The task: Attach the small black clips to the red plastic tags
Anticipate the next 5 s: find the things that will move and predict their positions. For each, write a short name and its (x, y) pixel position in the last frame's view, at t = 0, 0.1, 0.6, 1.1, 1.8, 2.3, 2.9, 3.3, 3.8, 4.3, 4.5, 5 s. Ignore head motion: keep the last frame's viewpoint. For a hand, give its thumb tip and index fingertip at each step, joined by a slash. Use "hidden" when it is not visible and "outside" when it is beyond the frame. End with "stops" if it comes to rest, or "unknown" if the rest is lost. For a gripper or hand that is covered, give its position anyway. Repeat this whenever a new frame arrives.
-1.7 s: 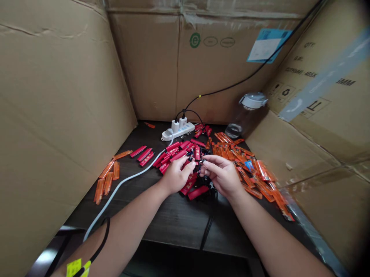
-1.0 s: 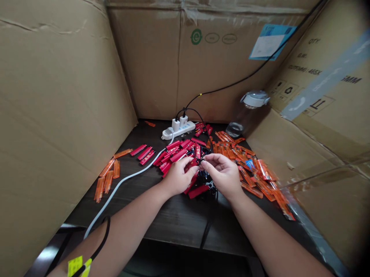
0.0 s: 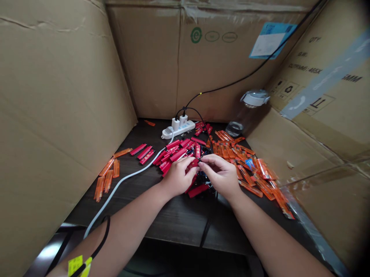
red plastic tag: (192, 165) (192, 165) (190, 165) (188, 166) (181, 163) (177, 163) (177, 162) (176, 163) (178, 165) (179, 167) (179, 167) (185, 170)
left hand: (198, 166)/(199, 162) (198, 167)/(199, 162) (197, 166)/(198, 164) (199, 165)/(193, 171) (191, 159)/(184, 170) (183, 153)/(182, 162) (182, 152)/(181, 161) (181, 152)/(181, 162) (185, 154)/(183, 164) (186, 157)/(185, 167) (186, 157)/(185, 167) (192, 157)/(193, 167)
right hand: (200, 163)/(200, 162) (200, 164)/(199, 163) (201, 166)/(196, 164) (200, 168)/(195, 164) (203, 167)/(199, 166) (208, 190)/(206, 193) (205, 168)/(202, 171) (205, 165)/(200, 165) (197, 166)/(202, 172) (203, 156)/(203, 159) (203, 156)/(204, 158) (205, 161)/(203, 155)

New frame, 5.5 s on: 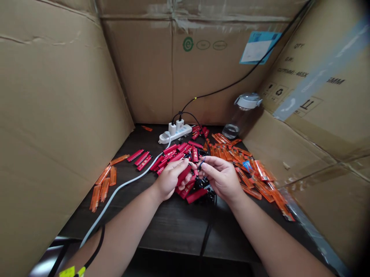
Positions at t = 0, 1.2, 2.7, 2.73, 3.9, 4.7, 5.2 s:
red plastic tag: (184, 174) (181, 171) (177, 166) (177, 166) (175, 165) (176, 166) (183, 170)
left hand: (190, 158)/(196, 167) (187, 156)/(191, 168) (181, 153)/(186, 163) (180, 153)/(185, 163) (180, 153)/(184, 162) (180, 153)/(184, 162) (188, 158)/(193, 170)
right hand: (202, 165)/(202, 159) (203, 161)/(203, 161) (208, 161)/(206, 162) (210, 160)/(208, 162) (217, 169)/(213, 169) (211, 170)/(210, 171) (209, 161)/(208, 161)

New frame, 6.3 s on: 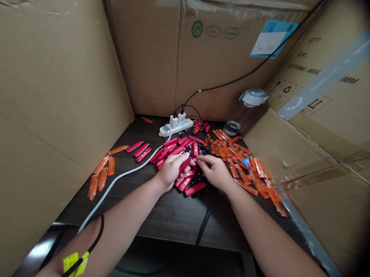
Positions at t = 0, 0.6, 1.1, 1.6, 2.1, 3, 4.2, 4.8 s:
left hand: (190, 152)/(194, 164) (190, 154)/(194, 165) (192, 154)/(194, 169) (194, 156)/(195, 169) (195, 161)/(197, 171) (201, 168)/(195, 179) (196, 158)/(196, 169) (196, 156)/(193, 169)
right hand: (197, 161)/(193, 160) (196, 167)/(198, 162) (199, 163)/(199, 155) (200, 161)/(198, 154) (203, 165)/(201, 163) (202, 173)/(197, 173) (202, 162)/(197, 158) (198, 162)/(195, 161)

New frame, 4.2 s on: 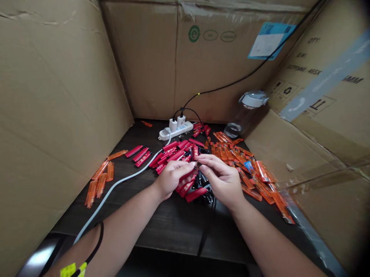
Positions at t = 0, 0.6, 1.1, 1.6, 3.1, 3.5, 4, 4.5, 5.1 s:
red plastic tag: (197, 195) (197, 195) (197, 195) (197, 195) (197, 195) (197, 195) (197, 195) (193, 197) (190, 199)
left hand: (196, 163)/(196, 174) (195, 161)/(193, 174) (195, 160)/(195, 173) (195, 160)/(192, 173) (142, 147)/(140, 150) (141, 152)/(138, 150) stops
right hand: (202, 167)/(197, 163) (198, 167)/(195, 166) (197, 169)/(194, 166) (196, 170)/(191, 168) (203, 161)/(200, 159) (202, 162)/(199, 160) (200, 164)/(197, 162) unknown

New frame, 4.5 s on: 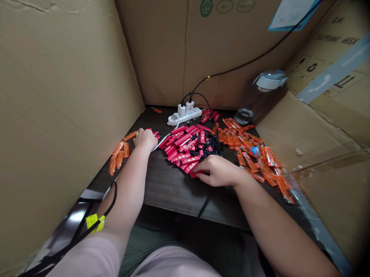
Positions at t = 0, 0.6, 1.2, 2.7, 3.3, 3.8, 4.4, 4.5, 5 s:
red plastic tag: (197, 174) (194, 176) (199, 158) (179, 139) (187, 145) (194, 150) (195, 153) (194, 152) (200, 150)
small black clip: hidden hidden hidden hidden (205, 139) (206, 144) (210, 148) stops
left hand: (154, 136)/(150, 134) (154, 135)/(150, 133) (189, 131)/(192, 145) (178, 127)/(183, 136) (189, 133)/(190, 143) (207, 151)/(202, 156) (207, 152)/(205, 156) (205, 151)/(207, 151) (206, 151)/(208, 150)

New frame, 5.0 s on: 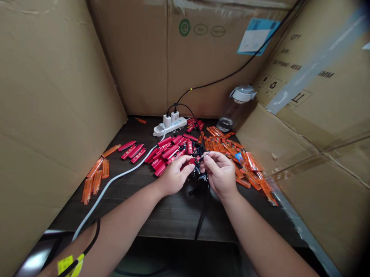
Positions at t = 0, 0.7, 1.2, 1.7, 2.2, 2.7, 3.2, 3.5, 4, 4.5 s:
red plastic tag: (189, 162) (187, 163) (188, 164) (189, 164) (190, 164) (192, 165) (193, 165) stops
left hand: (196, 165)/(198, 162) (192, 165)/(194, 160) (193, 164)/(197, 160) (195, 165)/(199, 160) (197, 167)/(199, 160) (199, 169)/(203, 163) (199, 169)/(205, 164) (199, 169)/(205, 166) (200, 170)/(206, 167) (203, 172)/(210, 171)
right hand: (205, 157)/(207, 156) (198, 163)/(196, 164) (199, 163)/(197, 164) (199, 164)/(197, 164) (199, 164)/(197, 165) (201, 166)/(200, 169) (201, 166)/(201, 170) stops

